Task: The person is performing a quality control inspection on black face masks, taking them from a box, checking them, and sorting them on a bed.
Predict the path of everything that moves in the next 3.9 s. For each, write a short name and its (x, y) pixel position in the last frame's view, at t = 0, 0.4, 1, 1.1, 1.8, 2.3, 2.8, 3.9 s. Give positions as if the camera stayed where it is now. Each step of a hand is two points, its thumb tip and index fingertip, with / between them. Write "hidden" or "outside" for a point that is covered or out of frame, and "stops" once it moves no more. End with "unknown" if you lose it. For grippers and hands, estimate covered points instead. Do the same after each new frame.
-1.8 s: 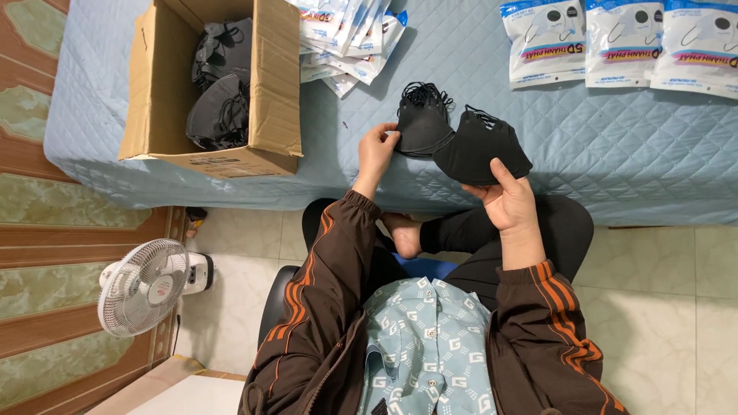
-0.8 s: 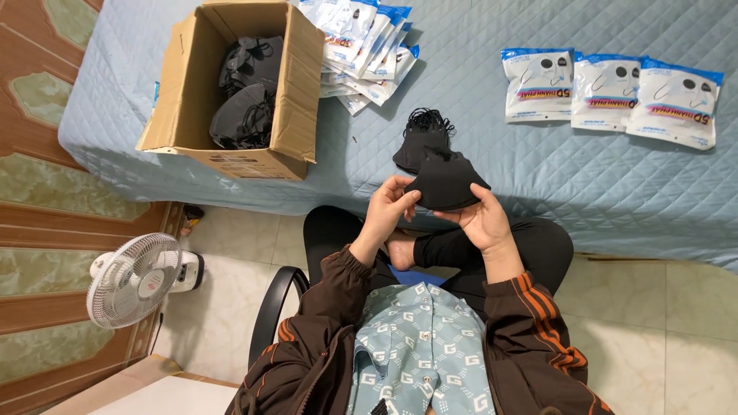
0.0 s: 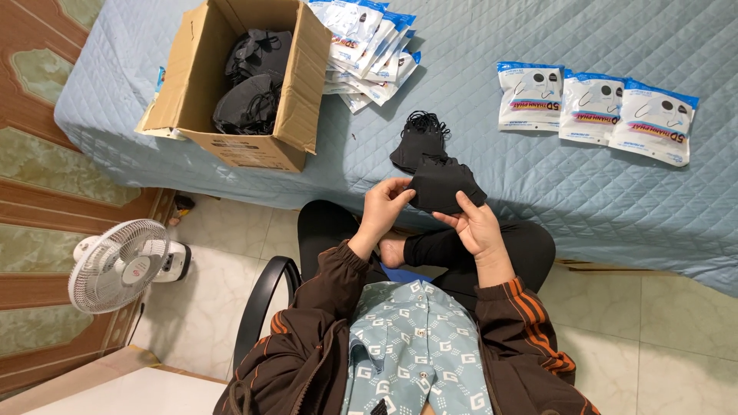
small bunch of black face masks: (446, 187) (441, 192) (439, 196) (439, 195) (486, 176) (486, 166) (466, 135) (465, 147)
black face mask: hidden hidden (425, 191) (425, 190) (428, 98) (422, 149) hidden hidden
left hand: (414, 192)/(412, 179) (403, 192)/(404, 185) (394, 194)/(395, 189) (393, 194)/(395, 187) (395, 113)/(397, 104) (399, 153)/(400, 144) (406, 147)/(402, 140) (402, 148)/(396, 134)
right hand: (460, 196)/(454, 189) (458, 198)/(451, 191) (456, 201)/(449, 193) (456, 200)/(449, 192) (500, 187)/(493, 183) (502, 177)/(495, 171) (485, 140)/(475, 135) (479, 150)/(474, 147)

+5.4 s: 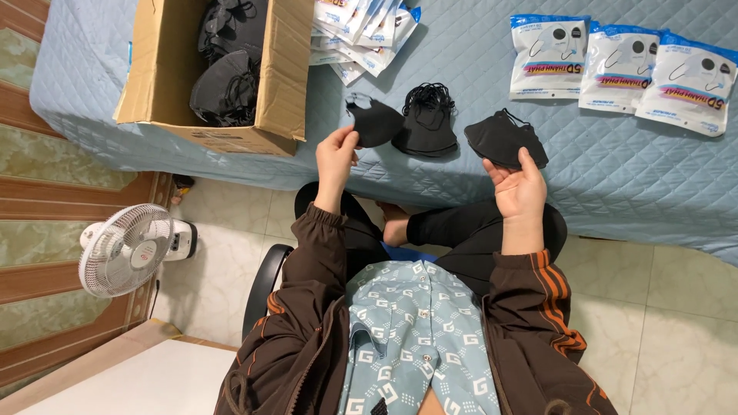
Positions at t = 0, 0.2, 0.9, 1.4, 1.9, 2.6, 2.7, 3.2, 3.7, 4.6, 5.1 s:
small bunch of black face masks: (505, 141) (505, 143) (500, 150) (489, 146) (464, 154) (467, 154) (467, 154) (489, 155) (497, 154) (482, 158) (466, 159)
black face mask: (376, 122) (398, 100) (426, 132) hidden hidden hidden hidden hidden hidden hidden hidden
black face mask: hidden hidden hidden hidden hidden (453, 153) (452, 153) (415, 137) (419, 125) (423, 132) hidden
left hand: (354, 133)/(358, 127) (369, 114)/(371, 104) (401, 137)/(404, 126) (399, 133)/(389, 120) (418, 147)/(423, 144) (418, 159)/(423, 162) (416, 157)/(423, 157) (378, 137)/(381, 129) (391, 130)/(393, 121) (399, 137)/(393, 125) (433, 163)/(434, 158)
right hand: (525, 148)/(512, 148) (526, 150)/(513, 150) (519, 155)/(508, 155) (505, 153)/(496, 154) (476, 160)/(470, 161) (469, 167)/(466, 157) (468, 168)/(465, 158) (495, 164)/(492, 161) (505, 164)/(500, 164) (491, 167)/(486, 166) (470, 171)/(467, 168)

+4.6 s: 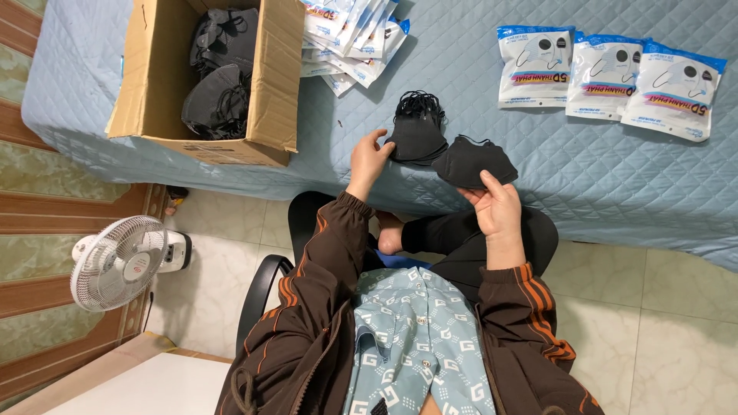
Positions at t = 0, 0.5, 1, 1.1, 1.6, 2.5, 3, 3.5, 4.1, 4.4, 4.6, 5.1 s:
small bunch of black face masks: (474, 164) (458, 164) (459, 167) (459, 168) (469, 163) (474, 165) (460, 163) (456, 167) (452, 168) (453, 169) (454, 169) (473, 168)
black face mask: hidden hidden (441, 159) (436, 159) (406, 139) (418, 137) hidden hidden hidden hidden hidden hidden
black face mask: hidden hidden hidden hidden hidden hidden hidden hidden (446, 167) (444, 165) (444, 164) (413, 118)
left hand: (392, 144)/(386, 132) (426, 169)/(427, 164) (411, 163)/(415, 163) (408, 162)/(412, 161) (378, 146)/(380, 138) (394, 142)/(393, 131) (404, 145)/(407, 142) (419, 163)/(424, 160) (417, 169)/(420, 163) (410, 166)/(415, 161) (410, 165)/(414, 160) (386, 129)/(387, 118)
right hand: (483, 172)/(478, 171) (462, 176)/(459, 174) (473, 172)/(463, 170) (473, 173)/(465, 173) (483, 171)/(480, 173) (488, 171)/(487, 176) (474, 170)/(472, 172) (466, 173)/(464, 172) (474, 173)/(466, 175) (477, 174)/(466, 174) (478, 174)/(468, 175) (493, 173)/(485, 174)

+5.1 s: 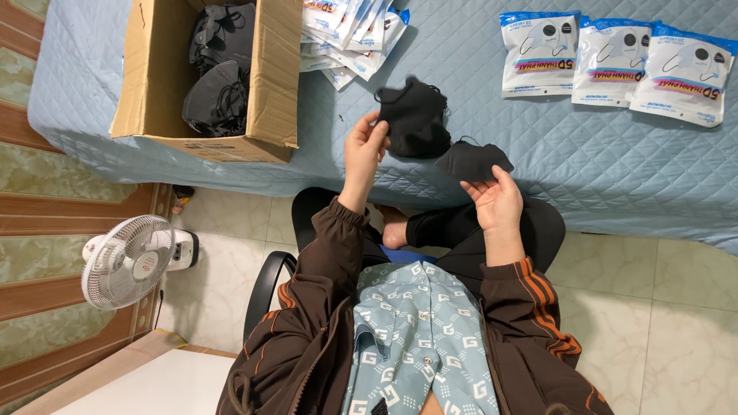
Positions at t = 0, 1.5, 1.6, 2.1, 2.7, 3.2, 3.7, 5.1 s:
small bunch of black face masks: (475, 161) (459, 167) (457, 167) (447, 164) (431, 122) (419, 136) hidden hidden
black face mask: (412, 113) (416, 132) (416, 132) hidden hidden hidden hidden hidden
left hand: (384, 125)/(386, 113) (412, 150)/(417, 152) (416, 152)/(423, 158) (424, 161)/(427, 150) (406, 126)/(404, 109) (400, 138)/(388, 118) (389, 135)/(389, 120) (413, 154)/(403, 124)
right hand: (495, 167)/(488, 167) (480, 171)/(476, 175) (478, 172)/(474, 176) (470, 174)/(467, 170) (472, 174)/(469, 158) (471, 159)/(476, 144) (479, 133)/(480, 121) (428, 154)/(440, 127)

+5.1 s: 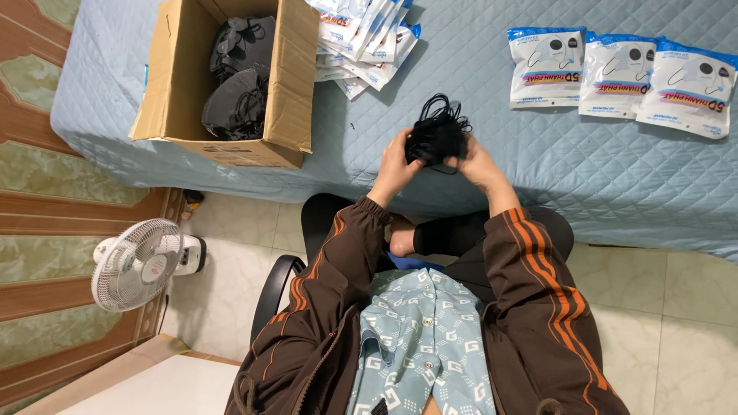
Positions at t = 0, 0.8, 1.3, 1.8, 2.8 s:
stack of black face masks: (437, 138) (404, 129) (422, 155) (413, 158) (345, 123)
left hand: (422, 160)/(413, 131) (405, 143)/(395, 129) (430, 163)/(427, 142) (428, 168)/(408, 130) (360, 133)/(353, 118)
right hand: (437, 161)/(449, 135) (432, 157)/(445, 152) (438, 146)/(450, 128) (432, 152)/(436, 145) (397, 116)/(396, 103)

